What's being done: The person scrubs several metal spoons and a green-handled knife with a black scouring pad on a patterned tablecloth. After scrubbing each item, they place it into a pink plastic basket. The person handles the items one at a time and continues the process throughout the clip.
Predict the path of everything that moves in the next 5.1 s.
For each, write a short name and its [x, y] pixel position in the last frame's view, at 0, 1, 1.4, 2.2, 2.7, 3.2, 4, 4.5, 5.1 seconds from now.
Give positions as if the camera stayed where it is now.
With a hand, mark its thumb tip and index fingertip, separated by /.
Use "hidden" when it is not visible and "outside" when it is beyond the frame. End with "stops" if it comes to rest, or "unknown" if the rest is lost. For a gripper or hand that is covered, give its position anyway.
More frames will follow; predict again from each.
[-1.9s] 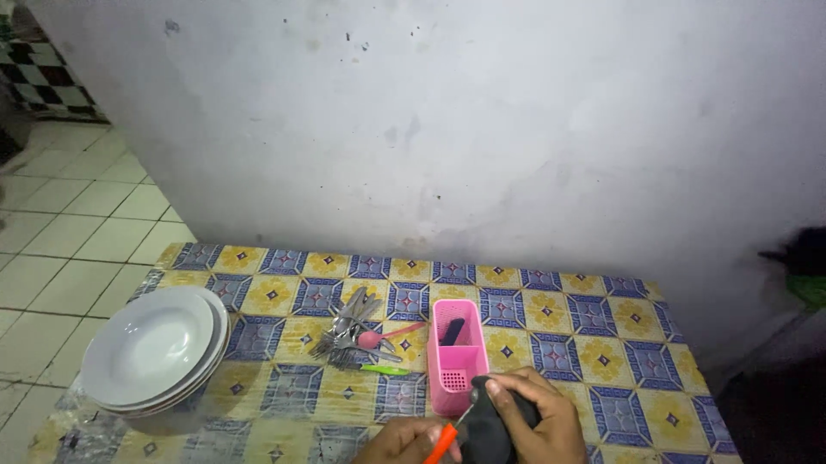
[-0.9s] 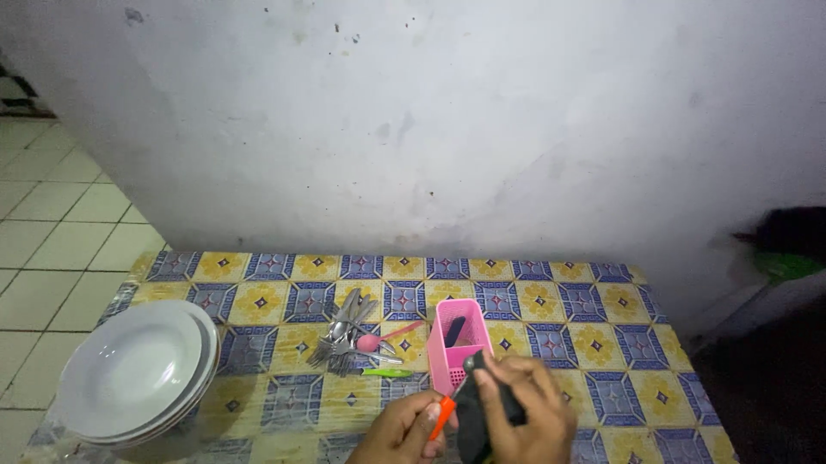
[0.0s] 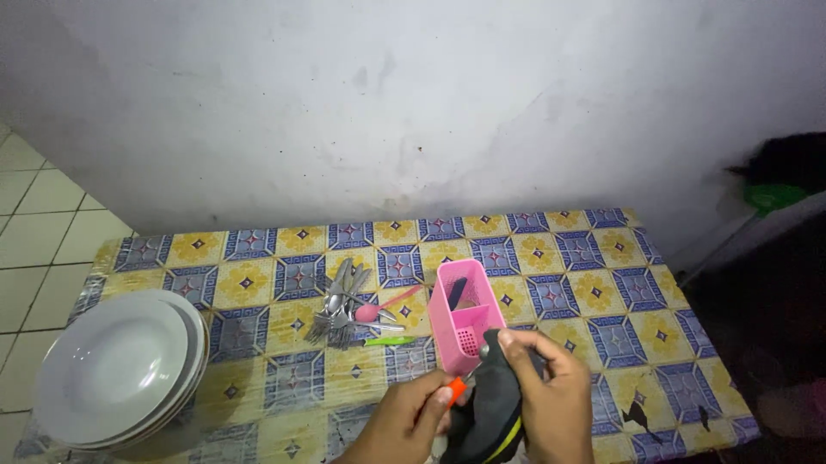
orange-handled metal spoon: [460, 383] [469, 403] [473, 386] [466, 371] [478, 373] [475, 327] [482, 269] [472, 286] [470, 276]
black scouring pad: [490, 405] [501, 406] [508, 410] [494, 404] [571, 399] [601, 363] [549, 318] [536, 324] [544, 327]
left hand: [442, 397]/[456, 404] [462, 415]/[477, 413] [465, 408]/[477, 381] [454, 390]/[463, 364] [466, 391]/[479, 365] [468, 344]/[475, 321] [494, 280]/[482, 268] [478, 293]/[480, 287] [467, 290]/[462, 293]
right hand: [506, 347]/[497, 340] [510, 365]/[509, 354] [509, 376]/[517, 358] [509, 369]/[510, 365] [529, 388]/[527, 367] [598, 337]/[629, 340] [541, 292]/[548, 283] [527, 297]/[531, 289] [533, 297]/[534, 287]

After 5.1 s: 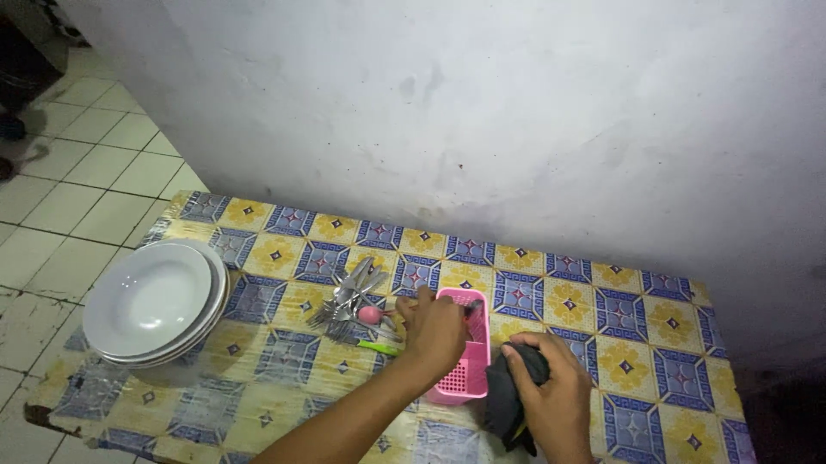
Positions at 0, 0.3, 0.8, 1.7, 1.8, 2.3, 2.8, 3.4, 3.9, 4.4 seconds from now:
orange-handled metal spoon: [467, 312] [455, 320] [422, 319] stops
green-handled knife: [361, 344] [361, 344] [361, 344] [329, 360] [330, 364] [318, 363] [327, 338] [324, 407] [311, 410] [315, 400]
black scouring pad: [510, 393] [497, 408] [385, 431] [327, 433] [330, 436] [337, 448] [318, 451] [309, 438] [311, 442] [325, 427]
left hand: [457, 325]/[452, 327] [452, 333]/[457, 312] [334, 327]/[346, 311] [324, 361]/[330, 353] [324, 365]/[331, 359] [311, 372]/[311, 351] [320, 358]/[326, 358] [291, 422]/[296, 415] [275, 422]/[274, 421] [282, 412]/[283, 413]
right hand: [510, 357]/[515, 347] [503, 378]/[509, 367] [389, 404]/[401, 384] [339, 391]/[355, 364] [340, 400]/[357, 371] [346, 415]/[364, 400] [337, 422]/[376, 398] [319, 430]/[336, 405] [334, 418]/[344, 395] [341, 405]/[353, 384]

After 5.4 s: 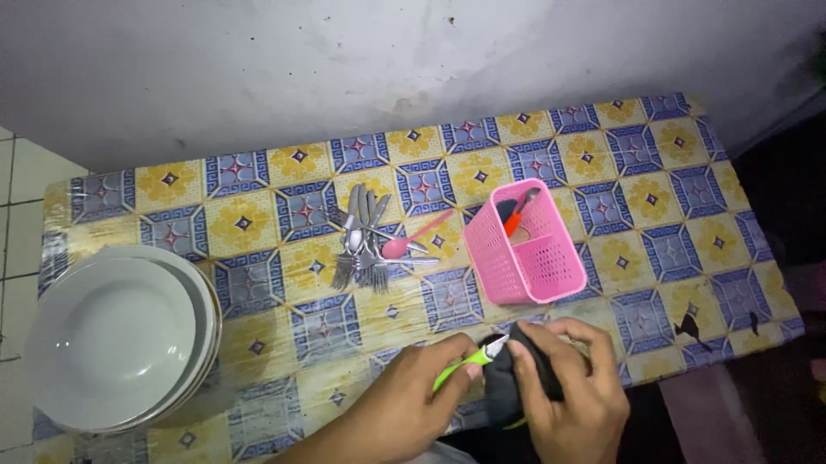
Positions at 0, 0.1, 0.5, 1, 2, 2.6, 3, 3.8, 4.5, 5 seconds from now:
green-handled knife: [483, 354] [485, 356] [489, 368] [488, 374] [486, 381] [485, 382] [483, 381] [493, 382] [495, 379] [490, 375]
black scouring pad: [514, 380] [515, 379] [507, 398] [530, 397] [531, 411] [524, 417] [520, 416] [541, 410] [517, 424] [579, 408]
left hand: [469, 374]/[469, 380] [470, 375]/[471, 382] [471, 390]/[478, 384] [472, 393]/[474, 402] [470, 401]/[472, 407] [471, 402]/[475, 407] [470, 401]/[473, 399] [474, 404]/[481, 395] [479, 402]/[484, 402] [474, 396]/[476, 396]
right hand: [515, 354]/[528, 326] [514, 356]/[524, 332] [502, 383]/[502, 363] [530, 370]/[534, 353] [533, 378]/[536, 362] [525, 387]/[527, 370] [499, 401]/[500, 386] [546, 380]/[552, 359] [514, 407]/[512, 387] [582, 380]/[590, 359]

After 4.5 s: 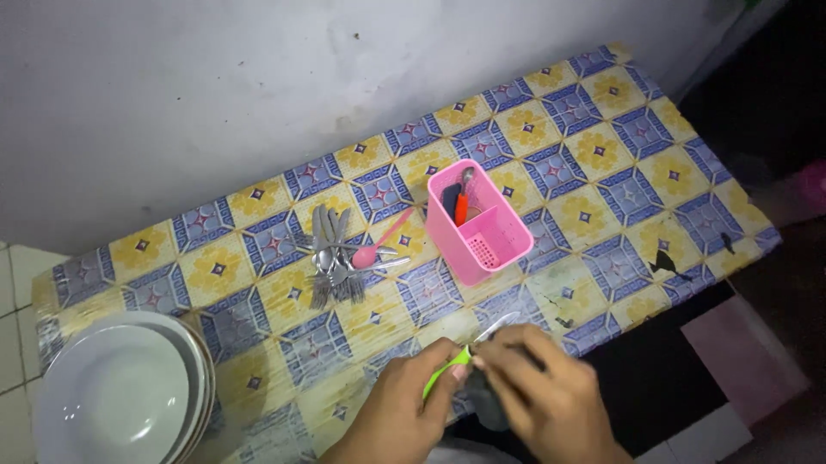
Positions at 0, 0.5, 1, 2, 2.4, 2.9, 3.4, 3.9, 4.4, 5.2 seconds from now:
green-handled knife: [469, 351] [466, 349] [499, 335] [562, 363] [557, 369] [532, 356] [548, 368] [541, 376] [559, 378] [551, 376]
black scouring pad: [492, 388] [550, 361] [540, 356] [610, 413] [614, 399] [580, 390] [579, 417] [622, 398] [602, 437] [619, 419]
left hand: [457, 376]/[463, 375] [454, 371]/[457, 372] [476, 360]/[484, 360] [535, 394]/[542, 382] [532, 394]/[539, 388] [506, 388]/[513, 374] [522, 400]/[530, 387] [515, 409]/[524, 396] [532, 411]/[540, 396] [526, 405]/[535, 395]
right hand: [488, 372]/[480, 354] [550, 334]/[552, 312] [540, 361]/[546, 334] [594, 384]/[593, 374] [608, 359]/[608, 340] [565, 356]/[564, 345] [567, 388]/[563, 371] [610, 358]/[613, 340] [584, 406]/[585, 394] [602, 377]/[602, 367]

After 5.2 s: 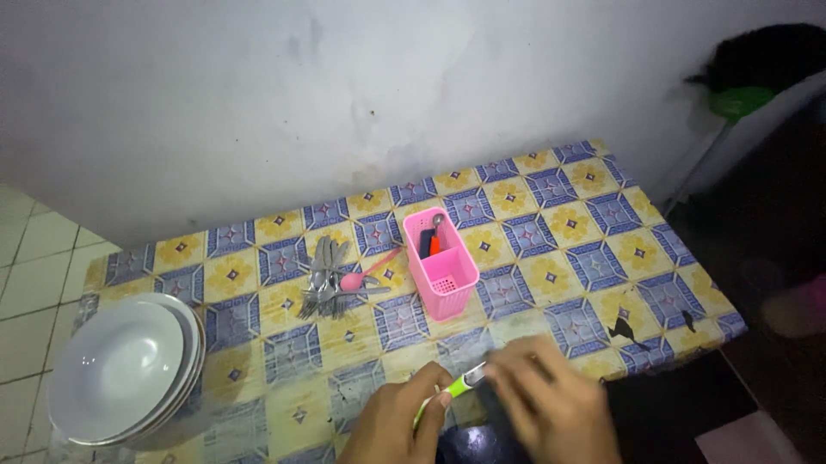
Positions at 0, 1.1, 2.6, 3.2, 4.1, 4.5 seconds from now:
green-handled knife: [463, 382] [454, 348] [485, 339] [489, 381] [440, 358] [442, 367]
black scouring pad: [501, 411] [555, 376] [555, 385] [520, 410] [468, 367] [469, 365]
left hand: [438, 404]/[447, 397] [432, 372]/[443, 365] [469, 331]/[468, 337] [458, 389]/[476, 384] [428, 373]/[423, 385] [431, 380]/[434, 392]
right hand: [492, 375]/[493, 365] [560, 345]/[564, 337] [554, 375]/[554, 347] [521, 397]/[508, 369] [478, 347]/[476, 324] [485, 332]/[494, 318]

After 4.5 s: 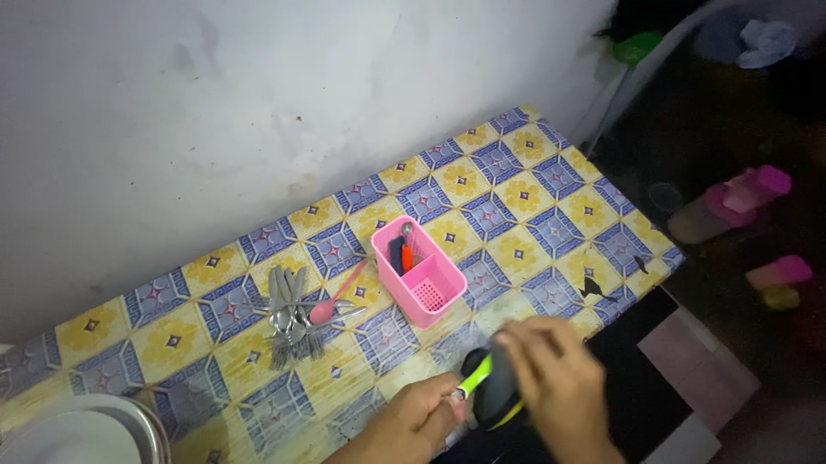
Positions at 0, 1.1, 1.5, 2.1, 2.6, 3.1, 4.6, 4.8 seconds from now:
green-handled knife: [463, 389] [463, 402] [465, 389] [460, 392] [465, 390] [456, 409] [474, 391] [483, 384]
black scouring pad: [496, 384] [522, 396] [548, 384] [494, 413] [473, 429] [484, 424] [497, 422] [499, 419]
left hand: [457, 407]/[462, 418] [445, 421]/[455, 433] [457, 402]/[461, 398] [454, 401]/[470, 407] [445, 412]/[449, 412] [444, 419]/[446, 434] [460, 395]/[469, 411] [462, 391]/[469, 404]
right hand: [503, 344]/[508, 327] [533, 354]/[540, 334] [575, 359]/[598, 345] [498, 393]/[500, 355] [472, 427]/[460, 399] [494, 421]/[480, 387] [505, 412]/[482, 383] [499, 411]/[475, 387]

